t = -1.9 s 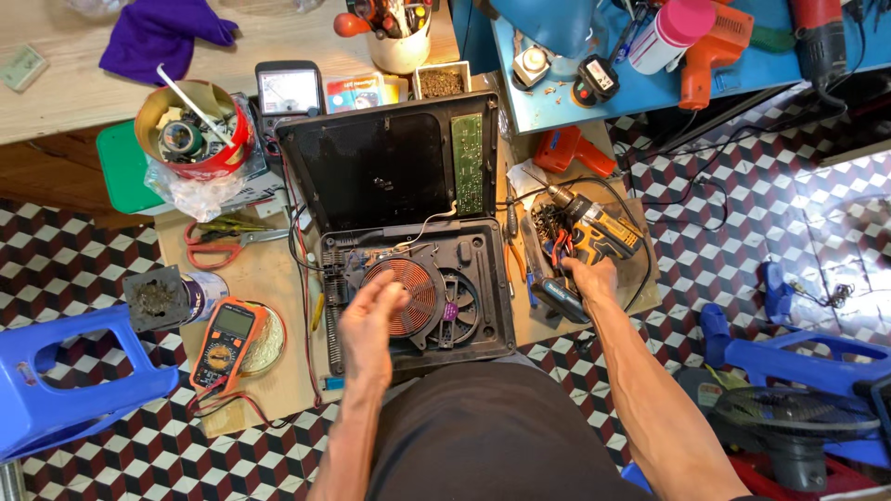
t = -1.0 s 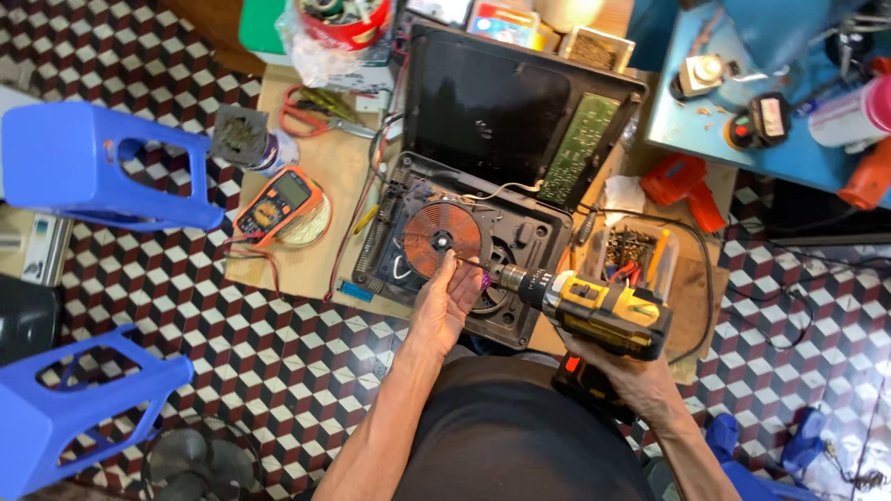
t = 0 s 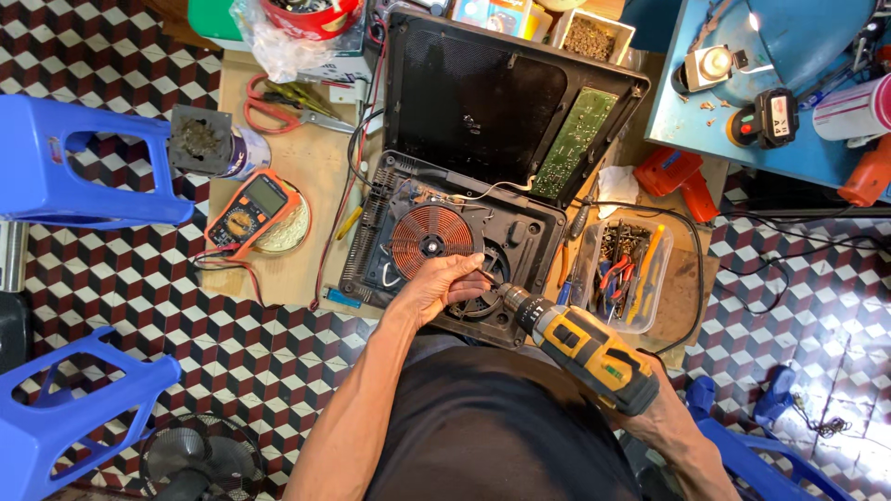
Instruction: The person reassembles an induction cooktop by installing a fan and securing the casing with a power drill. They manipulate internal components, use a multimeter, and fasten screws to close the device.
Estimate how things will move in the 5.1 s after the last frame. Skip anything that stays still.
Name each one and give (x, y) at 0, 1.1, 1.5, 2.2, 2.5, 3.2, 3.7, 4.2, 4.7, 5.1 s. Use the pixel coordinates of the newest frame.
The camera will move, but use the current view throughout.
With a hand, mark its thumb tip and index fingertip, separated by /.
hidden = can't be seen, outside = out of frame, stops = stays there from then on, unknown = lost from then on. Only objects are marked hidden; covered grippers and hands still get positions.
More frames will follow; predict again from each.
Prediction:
yellow and black cordless drill: (592, 358) (533, 284) (527, 223) (533, 209) (521, 212) (519, 207) (536, 217) (508, 261) (504, 271) (516, 281)
left hand: (473, 255)/(479, 266) (488, 228)/(497, 228) (467, 226)/(477, 224) (430, 291)/(402, 280) (438, 291)/(411, 286) (439, 290)/(413, 287) (423, 281)/(407, 281) (285, 215)/(276, 214) (302, 223)/(289, 234) (299, 222)/(295, 231)
right hand: (590, 393)/(588, 370) (532, 309)/(541, 243) (521, 241)/(532, 231) (529, 244)/(537, 217) (527, 249)/(533, 219) (529, 245)/(535, 214) (543, 240)/(549, 219) (503, 297)/(507, 270) (494, 302)/(502, 284) (503, 313)/(512, 295)

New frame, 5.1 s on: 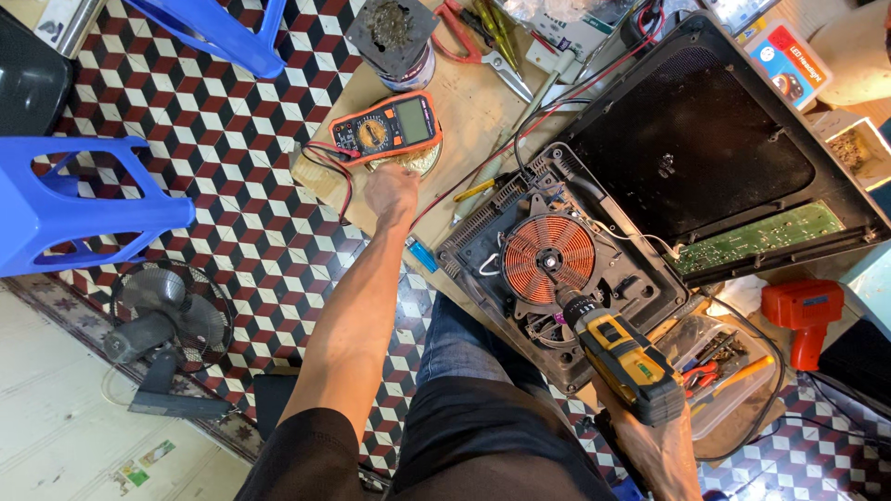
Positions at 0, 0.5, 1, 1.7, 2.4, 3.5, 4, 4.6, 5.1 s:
yellow and black cordless drill: (626, 363) (623, 375) (618, 376) (649, 401) (648, 420) (585, 302) (597, 266) (594, 263) (596, 248)
left hand: (417, 172)/(408, 178) (404, 170)/(392, 177) (415, 174)/(408, 184) (518, 245)/(524, 252) (548, 256)/(548, 272) (535, 232)/(546, 242) (532, 224)/(538, 216) (532, 223)/(540, 214) (482, 226)/(492, 211)
right hand: (600, 387)/(612, 371) (595, 400)/(606, 384) (590, 401)/(599, 385) (606, 416)/(619, 391) (604, 430)/(616, 400) (559, 329)/(583, 315) (561, 285)/(586, 272) (571, 290)/(590, 293) (591, 281)/(612, 281)

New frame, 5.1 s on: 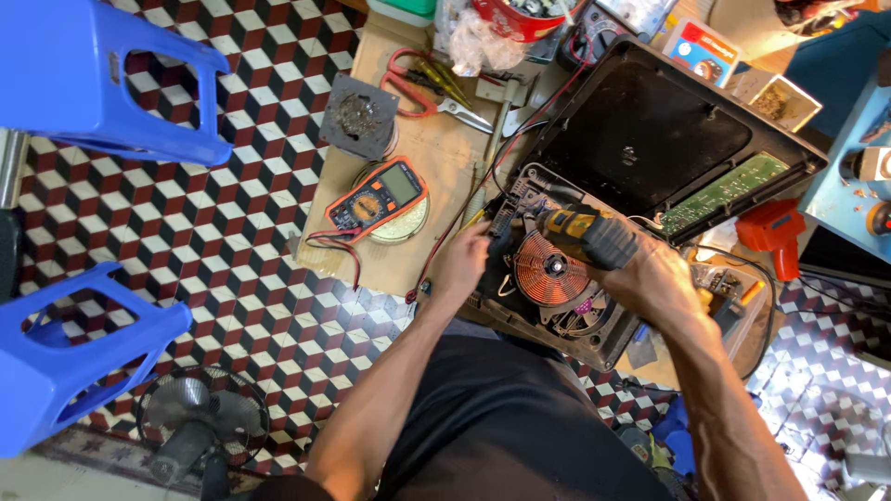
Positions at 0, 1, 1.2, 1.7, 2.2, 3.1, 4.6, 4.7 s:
yellow and black cordless drill: (590, 237) (607, 223) (661, 266) (640, 350) (645, 379) (664, 420) (651, 443) (638, 433)
left hand: (480, 243)/(484, 227) (411, 225)/(395, 229) (412, 225)/(393, 229) (423, 218)/(423, 233) (421, 230)/(418, 234) (517, 296)/(520, 281) (543, 321)/(547, 321) (538, 317)/(542, 318)
right hand: (596, 267)/(612, 259) (611, 263)/(631, 244) (627, 300)/(638, 265) (615, 370)/(629, 348) (617, 395)/(621, 382) (647, 444)/(667, 385) (657, 447)/(660, 399) (644, 447)/(650, 395)

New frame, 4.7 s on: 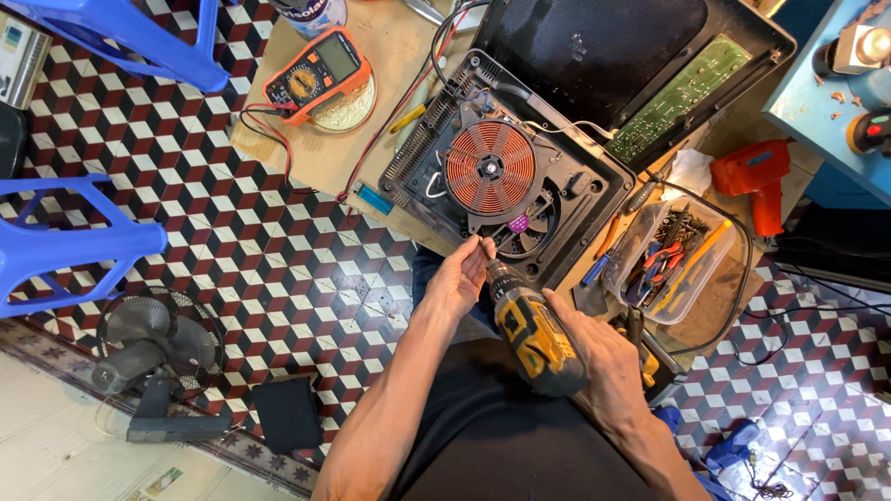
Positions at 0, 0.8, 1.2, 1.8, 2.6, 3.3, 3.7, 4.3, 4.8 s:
yellow and black cordless drill: (536, 338) (526, 305) (502, 263) (522, 233) (512, 232) (727, 329) (727, 324) (723, 391) (712, 329)
left hand: (473, 236)/(478, 240) (471, 239)/(481, 240) (474, 232)/(467, 222) (476, 226)/(466, 214) (473, 223)/(466, 214) (475, 240)/(466, 235) (464, 238)/(455, 238) (458, 245)/(447, 246) (451, 250)/(445, 236)
right hand: (544, 359)/(553, 293) (529, 344)/(543, 267) (520, 293)/(514, 226) (521, 262)/(533, 245) (522, 256)/(514, 213) (676, 340)/(687, 324) (711, 308)/(711, 301) (713, 374)/(713, 370) (694, 317)/(688, 314)

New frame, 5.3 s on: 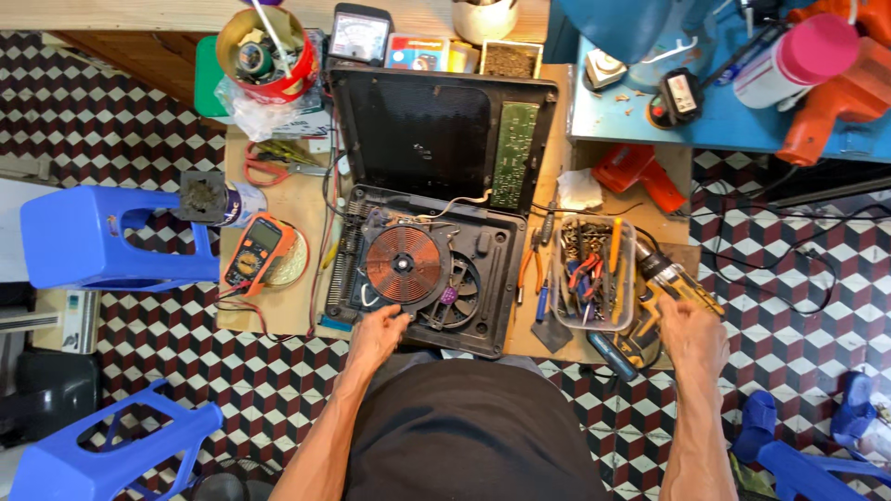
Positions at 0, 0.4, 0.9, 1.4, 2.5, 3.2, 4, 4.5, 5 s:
black cooktop top cover: (439, 139) (439, 139) (439, 139) (444, 143) (434, 186) (436, 181) (443, 172) stops
left hand: (406, 316)/(397, 305) (428, 235)/(426, 224) (342, 121)/(332, 119) (332, 80)/(350, 111) (314, 141)/(333, 150) (324, 130)/(339, 135) (330, 108)/(337, 119) (330, 110)/(333, 120) (332, 109)/(323, 119)
right hand: (662, 297)/(670, 312) (543, 233)/(540, 235) (579, 130)/(580, 135) (562, 124)/(562, 125) (577, 195)/(553, 211) (501, 440)/(477, 440) (492, 448)/(481, 452) (491, 438)/(484, 441) (487, 436)/(481, 440)

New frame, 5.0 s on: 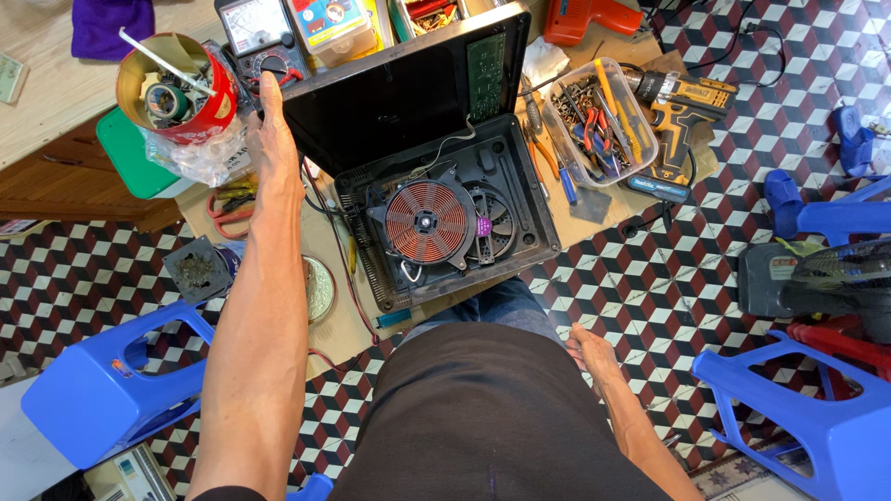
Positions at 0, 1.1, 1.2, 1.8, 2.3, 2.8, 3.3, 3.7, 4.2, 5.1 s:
black cooktop top cover: (406, 92) (412, 90) (415, 90) (419, 103) (426, 118) (429, 174) (443, 190) (447, 207) stops
left hand: (265, 77)/(257, 113) (269, 83)/(262, 104) (270, 82)/(261, 106) (246, 106)/(289, 119) (300, 144)/(302, 151) (329, 217)/(322, 198) (355, 236)/(346, 223) (364, 254)/(353, 247) (379, 254)/(358, 250) (347, 222)/(360, 227)
right hand: (573, 319)/(568, 330) (532, 245)/(530, 232) (527, 243)/(526, 234) (554, 83)/(544, 95) (509, 72)/(521, 82) (539, 149)/(546, 137) (539, 180)/(545, 163) (537, 196)/(537, 176) (535, 194)/(544, 179) (535, 181)/(528, 188)

